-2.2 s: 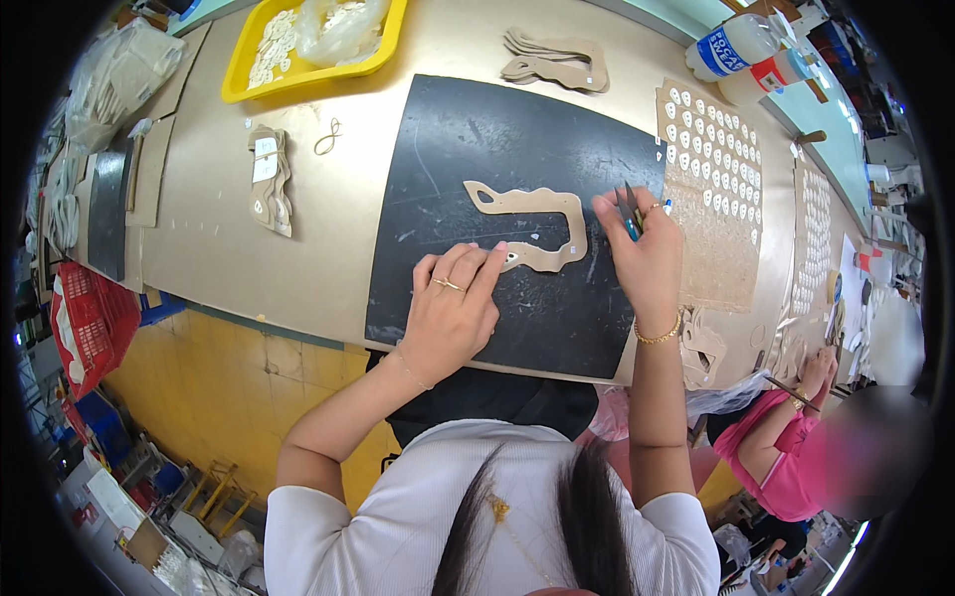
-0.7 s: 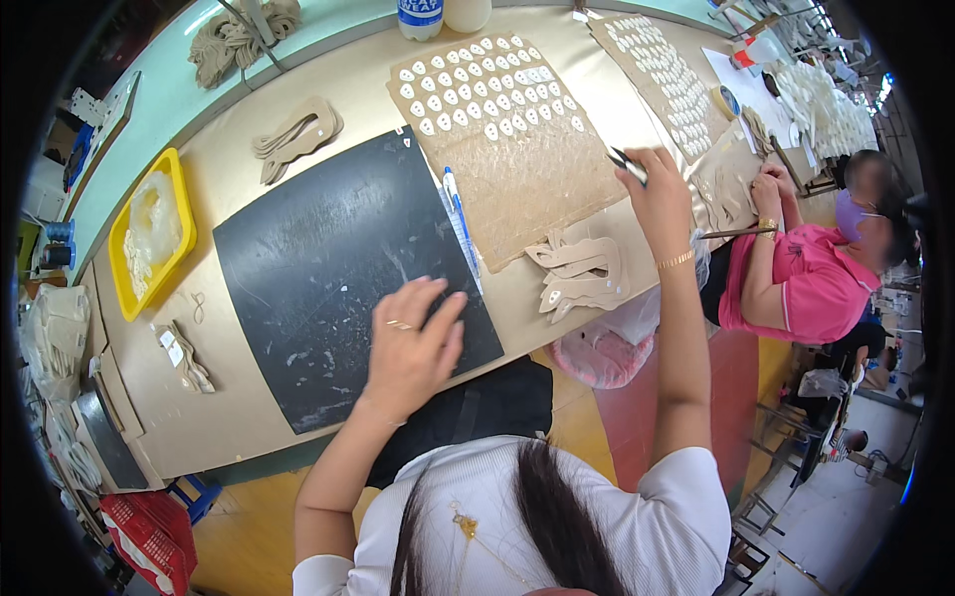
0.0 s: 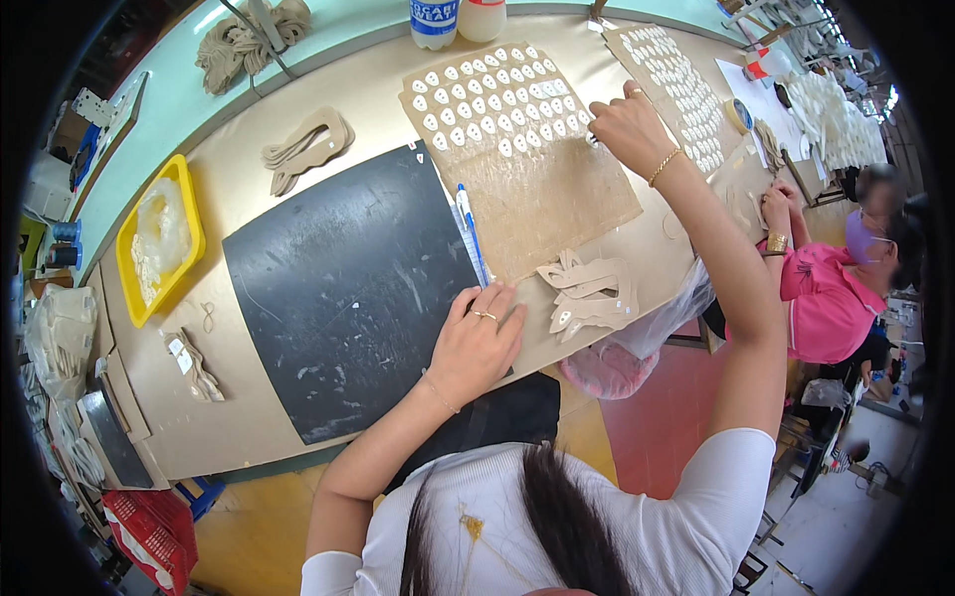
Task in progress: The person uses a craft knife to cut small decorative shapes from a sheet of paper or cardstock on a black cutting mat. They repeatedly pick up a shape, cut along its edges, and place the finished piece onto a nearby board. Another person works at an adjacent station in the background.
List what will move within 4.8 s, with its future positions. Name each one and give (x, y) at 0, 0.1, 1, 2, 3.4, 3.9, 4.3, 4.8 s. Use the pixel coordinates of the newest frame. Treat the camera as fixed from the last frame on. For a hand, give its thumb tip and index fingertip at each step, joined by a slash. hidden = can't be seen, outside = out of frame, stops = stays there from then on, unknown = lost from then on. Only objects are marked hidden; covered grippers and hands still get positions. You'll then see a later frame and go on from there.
blue-handled thread snips: (595, 139) (594, 138) (622, 150) (372, 298) (320, 163) (389, 195) (389, 269) (390, 275)
beige wavy U-shaped cutout: (336, 127) (336, 127) (336, 127) (336, 127) (327, 123) (349, 172) (373, 240) (377, 244)
small white teardrop piece: (589, 137) (589, 137) (608, 136) (354, 301) stops
left hand: (515, 332)/(521, 308) (515, 331)/(521, 308) (516, 330)/(519, 312) (365, 304)/(344, 284) (355, 299)/(349, 287) (353, 318)/(340, 299) (368, 345)/(358, 327) (373, 346)/(363, 317)
right hand: (605, 124)/(610, 138) (604, 123)/(609, 136) (615, 134)/(609, 137) (376, 304)/(388, 296) (319, 154)/(308, 157) (372, 212)/(368, 201) (371, 294)/(384, 278) (371, 290)/(387, 279)

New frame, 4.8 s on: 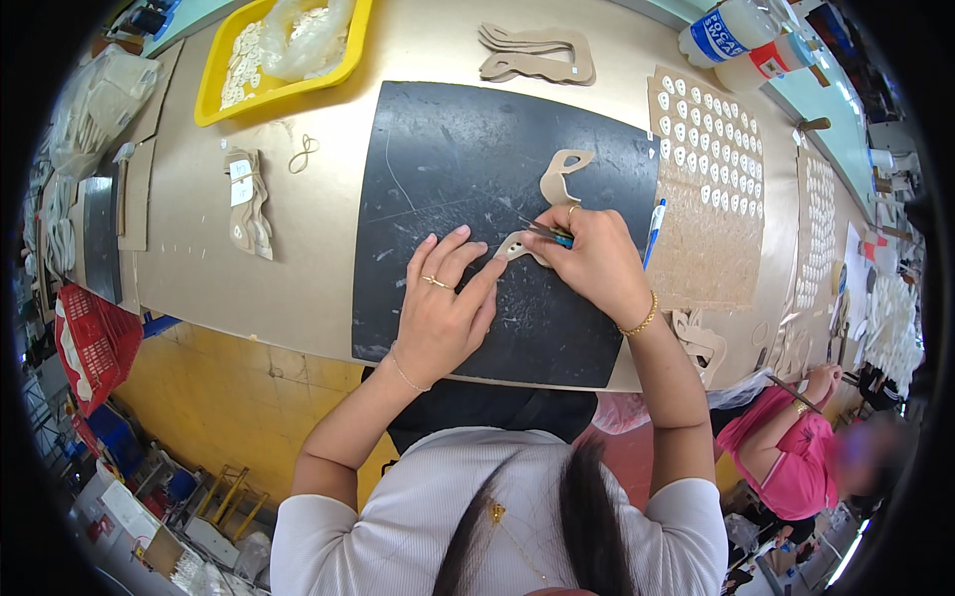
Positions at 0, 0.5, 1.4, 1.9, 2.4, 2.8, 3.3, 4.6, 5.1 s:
blue-handled thread snips: (551, 234) (550, 234) (550, 233) (548, 225) (540, 222) (628, 216) (569, 238) (549, 302) (546, 303)
beige wavy U-shaped cutout: (566, 200) (563, 199) (559, 191) (548, 186) (545, 186) (556, 185) stops
left hand: (486, 290)/(501, 259) (486, 291)/(507, 255) (491, 292)/(513, 257) (492, 297)/(516, 254) (492, 299)/(518, 254) (491, 295)/(518, 254) (492, 289)/(513, 245) (488, 273)/(509, 243) (507, 232)/(504, 216)
right hand: (525, 237)/(540, 234) (529, 243)/(544, 230) (536, 247)/(550, 231) (530, 238)/(554, 223) (517, 241)/(555, 220) (584, 203)/(598, 188) (539, 247)/(559, 222) (556, 291)/(539, 262) (553, 288)/(521, 256)

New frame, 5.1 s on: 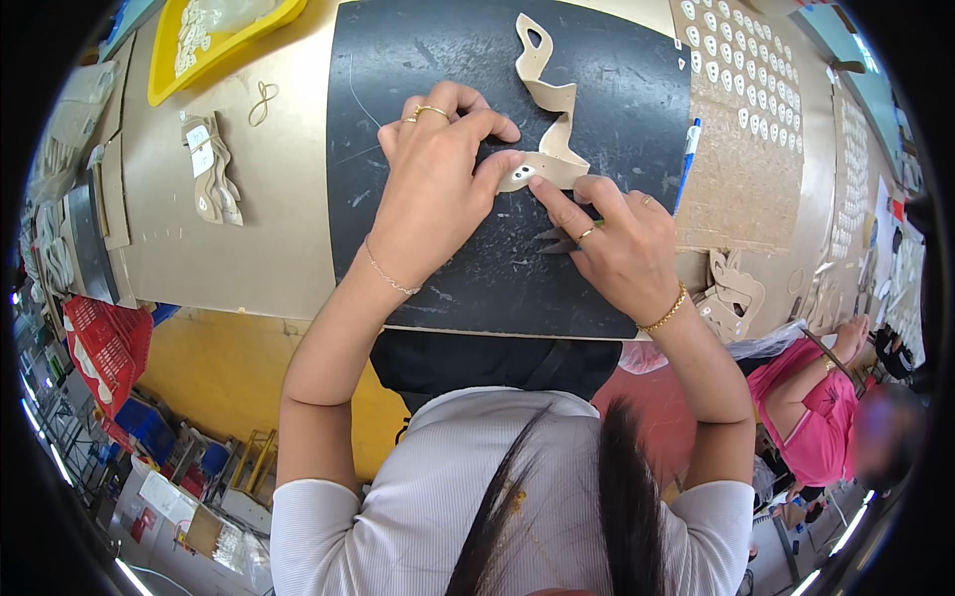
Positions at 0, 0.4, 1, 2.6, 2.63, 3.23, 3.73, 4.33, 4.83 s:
blue-handled thread snips: (563, 241) (560, 245) (563, 248) (559, 134) (558, 134) (553, 123) (542, 115) (616, 114) (621, 170)
beige wavy U-shaped cutout: (564, 103) (564, 105) (561, 103) (551, 100) (550, 98) (541, 91) (539, 91) (548, 96) (584, 164)
left hand: (510, 158)/(504, 139) (514, 162)/(507, 141) (513, 159)/(506, 138) (516, 238)/(526, 194) (516, 238)/(526, 195) (515, 227)/(521, 186) (514, 226)/(521, 184) (516, 231)/(535, 198) (530, 264)/(551, 246)
right hand: (571, 223)/(529, 186) (575, 225)/(531, 187) (582, 232)/(528, 182) (550, 162)/(564, 141) (550, 160)/(564, 139) (539, 150)/(561, 129) (539, 150)/(560, 126) (591, 113)/(572, 81) (580, 175)/(593, 153)

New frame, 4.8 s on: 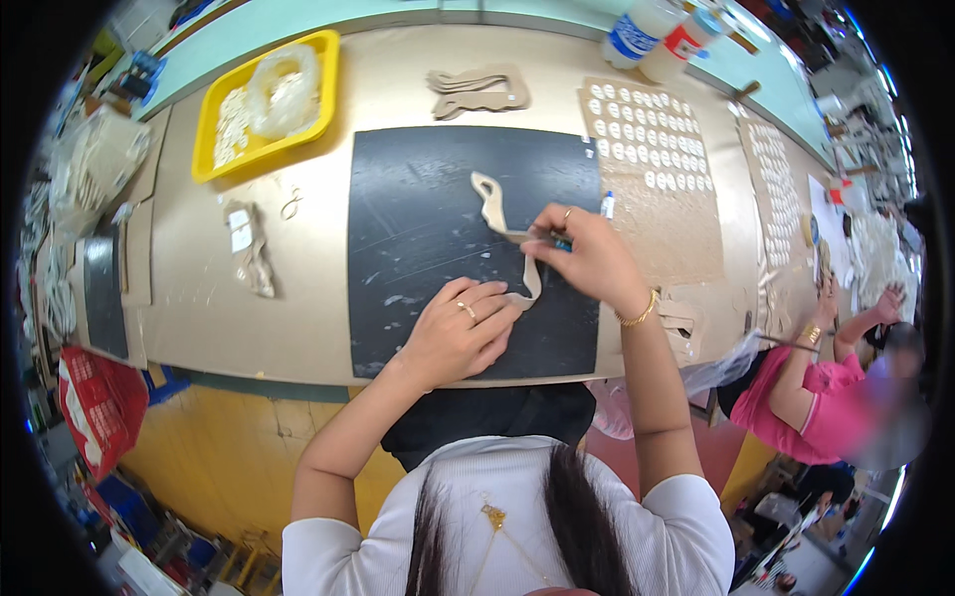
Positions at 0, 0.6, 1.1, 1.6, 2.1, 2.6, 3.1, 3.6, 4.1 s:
blue-handled thread snips: (554, 241) (714, 336) (715, 257) (671, 179) (668, 178) (597, 234) (490, 271) (490, 99) (463, 107)
beige wavy U-shaped cutout: (527, 243) (688, 322) (686, 327) (686, 327) (686, 327) (686, 327) (686, 327) hidden hidden
small white teardrop piece: (671, 182) (671, 182) (671, 182) (671, 182) (663, 179) (580, 230) (480, 261) stops
left hand: (499, 325)/(511, 307) (470, 303)/(485, 285) (537, 327)/(560, 305) (592, 337)/(606, 317) (594, 339)/(604, 320) (591, 350)/(608, 332) (469, 272)/(453, 241) stops
right hand: (524, 251)/(532, 233) (690, 320)/(687, 316) (703, 256)/(716, 248) (683, 181)/(678, 186) (673, 185)/(675, 179) (602, 244)/(597, 234) (489, 280)/(501, 273) (486, 107)/(486, 95) (468, 108)/(467, 96)

